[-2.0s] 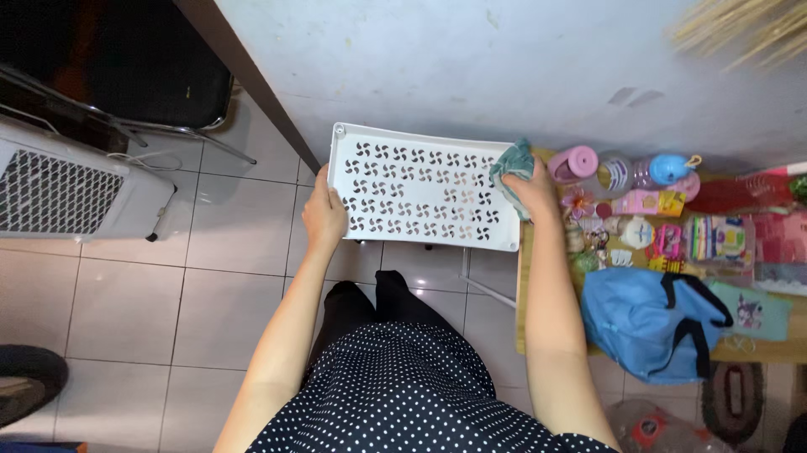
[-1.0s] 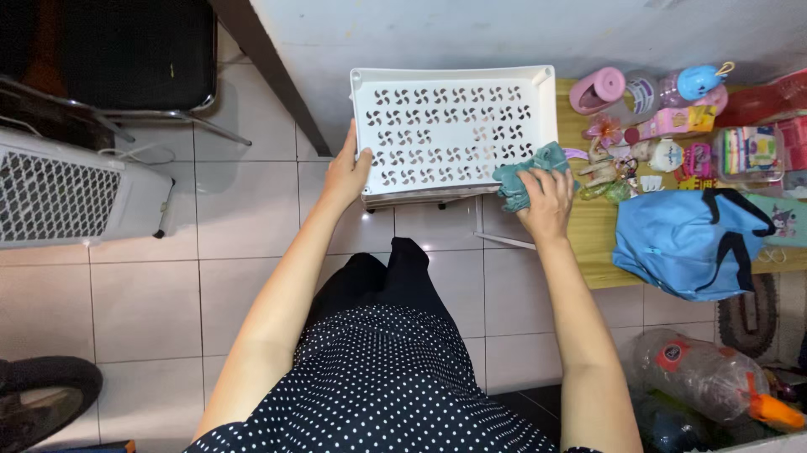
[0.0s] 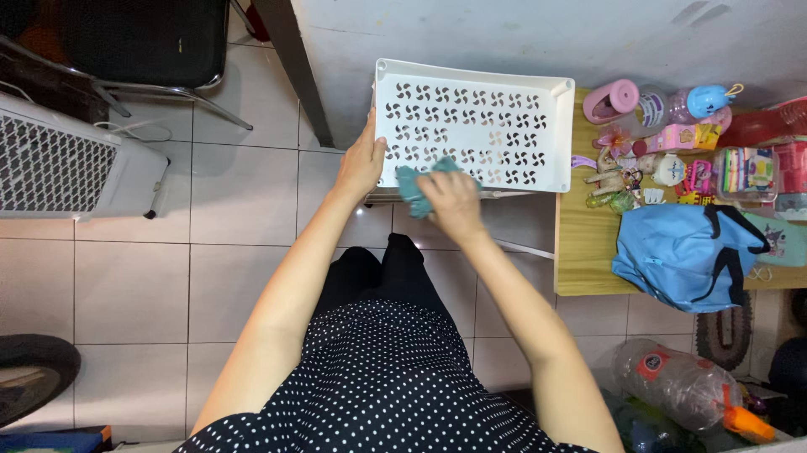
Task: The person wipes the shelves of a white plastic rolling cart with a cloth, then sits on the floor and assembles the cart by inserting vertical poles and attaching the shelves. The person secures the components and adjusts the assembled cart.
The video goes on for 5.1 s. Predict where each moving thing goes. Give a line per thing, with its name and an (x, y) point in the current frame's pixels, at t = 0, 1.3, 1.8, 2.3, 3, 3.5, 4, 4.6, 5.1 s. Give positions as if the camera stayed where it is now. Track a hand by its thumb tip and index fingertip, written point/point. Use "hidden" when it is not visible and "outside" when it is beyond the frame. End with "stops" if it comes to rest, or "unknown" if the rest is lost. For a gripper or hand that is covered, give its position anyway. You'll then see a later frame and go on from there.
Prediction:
teal cleaning cloth: (425, 184) (416, 156) (333, 143) (388, 170) (395, 111) (371, 170) (325, 178) (453, 216) (517, 244)
left hand: (382, 139)/(371, 107) (383, 159)/(378, 133) (334, 150)/(317, 141) (392, 195)/(382, 165) (398, 125)/(391, 105) (378, 195)/(372, 170) (304, 190)/(317, 164) (427, 222)/(435, 192) (497, 255)/(478, 220)
right hand: (432, 208)/(420, 181) (422, 156)/(421, 137) (389, 153)/(393, 129) (403, 191)/(410, 192) (400, 184)/(391, 166) (393, 183)/(383, 164) (408, 174)/(412, 148) (482, 217)/(467, 195) (533, 248)/(527, 234)

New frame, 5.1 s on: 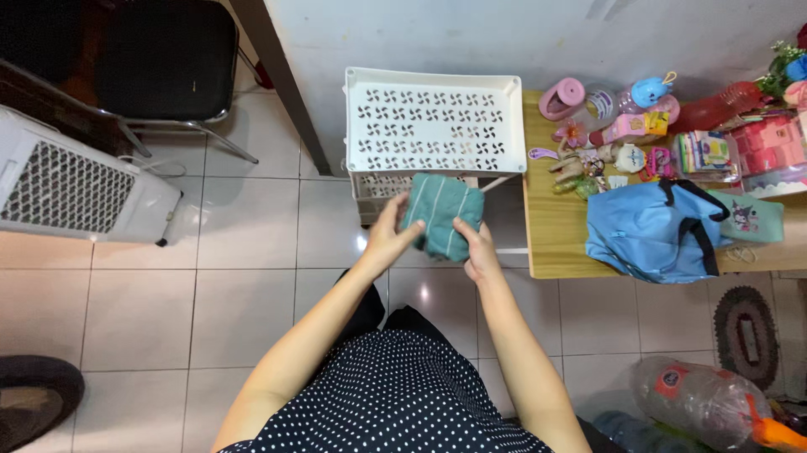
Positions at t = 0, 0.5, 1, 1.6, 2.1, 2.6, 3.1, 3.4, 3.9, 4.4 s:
teal cleaning cloth: (443, 216) (440, 249) (415, 235) (399, 205) (377, 191) (379, 195) (367, 204) (367, 196) (366, 172) (373, 173)
left hand: (419, 224)/(405, 195) (431, 242)/(428, 233) (388, 231)/(383, 221) (355, 214)/(349, 201) (353, 210)/(353, 201) (358, 210)/(352, 193) (362, 214)/(353, 196) stops
right hand: (458, 220)/(456, 211) (452, 246)/(439, 241) (422, 237)/(417, 232) (399, 213)/(407, 192) (392, 202)/(383, 182) (386, 205)/(384, 189) (377, 213)/(370, 203) (372, 197)/(368, 193) (369, 180)/(366, 171) (373, 168)/(368, 162)

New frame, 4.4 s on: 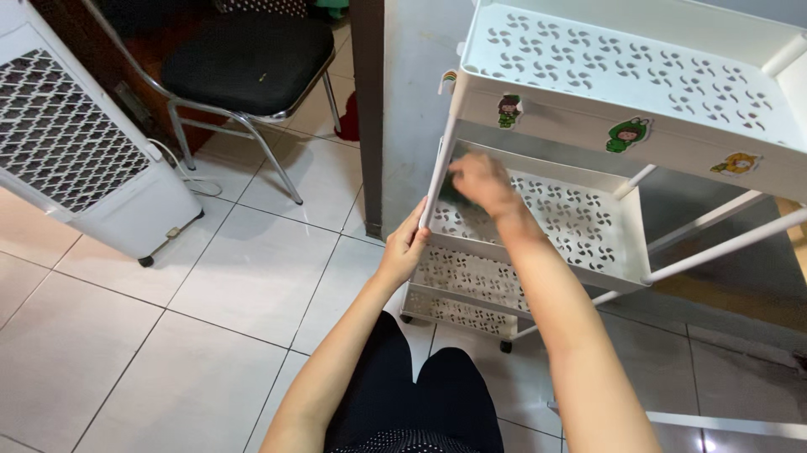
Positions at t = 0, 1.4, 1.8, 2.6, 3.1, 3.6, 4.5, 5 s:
teal cleaning cloth: (453, 184) (502, 171) (479, 171) (450, 169) (586, 204) (448, 208) (439, 204) (447, 168)
left hand: (429, 228)/(423, 199) (428, 185)/(430, 163) (431, 185)/(433, 164) (433, 180)/(434, 163) (433, 179)/(436, 161) (431, 177)/(434, 163) (423, 177)/(427, 163) (424, 177)/(428, 162)
right hand: (456, 174)/(450, 166) (503, 177)/(508, 176) (482, 180)/(489, 169) (448, 185)/(460, 179) (584, 212)/(595, 210) (456, 231)/(450, 215) (437, 220)/(431, 206) (441, 167)/(445, 159)

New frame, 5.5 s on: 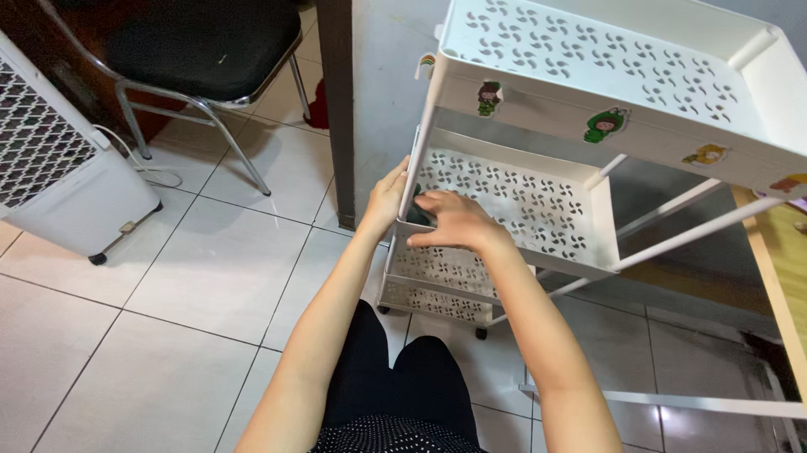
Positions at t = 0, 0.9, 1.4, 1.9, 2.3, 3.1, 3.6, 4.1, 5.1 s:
teal cleaning cloth: (419, 206) (423, 204) (524, 219) (532, 219) (552, 220) (541, 214) (552, 175) (521, 196) (468, 146)
left hand: (405, 175)/(409, 160) (406, 164)/(417, 158) (412, 163)/(416, 153) (486, 237)/(489, 224) (504, 238)/(488, 224) (506, 241)/(488, 235) (511, 243)/(494, 235) (509, 241)/(495, 228) (493, 244)/(472, 213)
right hand: (415, 244)/(419, 202) (425, 231)/(421, 210) (510, 249)/(524, 226) (519, 244)/(534, 224) (573, 234)/(558, 223) (556, 223)/(549, 210) (562, 176)/(557, 169) (532, 201)/(530, 186) (479, 150)/(470, 147)

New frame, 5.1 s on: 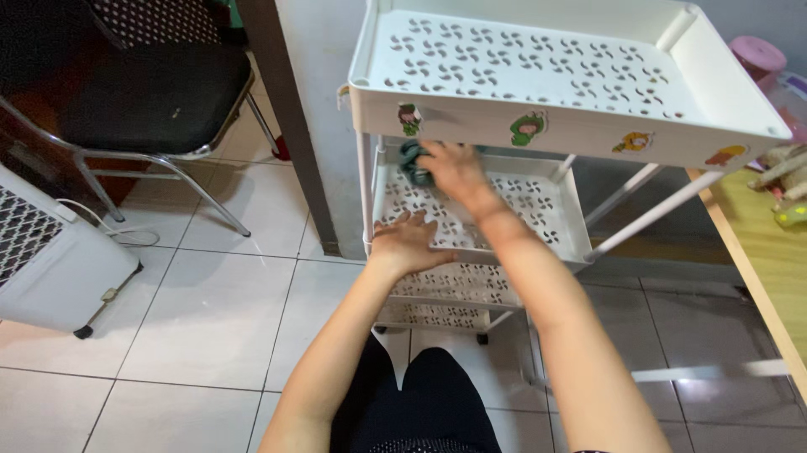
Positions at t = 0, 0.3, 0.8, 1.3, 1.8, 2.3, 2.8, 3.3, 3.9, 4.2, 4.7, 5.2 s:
teal cleaning cloth: (419, 162) (519, 166) (455, 161) (504, 158) (518, 189) (541, 207) (559, 187) (590, 235) (579, 220) (594, 246) (585, 221) (573, 220)
left hand: (455, 261)/(431, 231) (455, 261)/(430, 232) (454, 262)/(428, 238) (451, 258)/(427, 233) (464, 240)/(442, 203) (533, 201)/(531, 190) (558, 198)/(536, 177) (598, 238)/(572, 245) (584, 214)/(572, 217) (595, 248)/(575, 247) (590, 220)/(576, 211) (574, 223)/(560, 212)
right hand: (430, 165)/(421, 163) (524, 169)/(512, 168) (456, 163)/(450, 158) (514, 161)/(501, 152) (524, 184)/(523, 164) (575, 202)/(585, 179) (629, 224)/(621, 206) (607, 224)/(597, 203) (618, 232)/(603, 216) (626, 228)/(608, 212) (623, 235)/(608, 219) (651, 239)/(645, 224)

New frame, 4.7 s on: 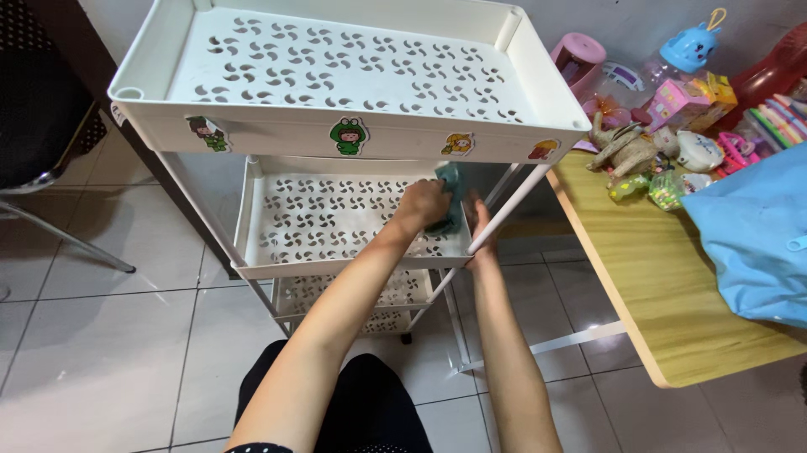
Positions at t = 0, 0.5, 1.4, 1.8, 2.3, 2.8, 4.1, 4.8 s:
teal cleaning cloth: (448, 196) (426, 197) (371, 204) (391, 189) (342, 180) (245, 231) (248, 249) (255, 249)
left hand: (450, 194)/(440, 188) (426, 200)/(415, 191) (349, 217)/(343, 197) (285, 263)/(273, 242) (266, 267)/(201, 239) (267, 270)/(199, 240) (270, 268)/(210, 238) (246, 273)/(215, 218)
right hand: (481, 203)/(470, 191) (498, 203)/(493, 191) (400, 188)/(384, 184) (386, 190)/(403, 162) (337, 191)/(351, 174) (258, 249)/(248, 230) (277, 271)/(255, 252) (261, 278)/(238, 240)

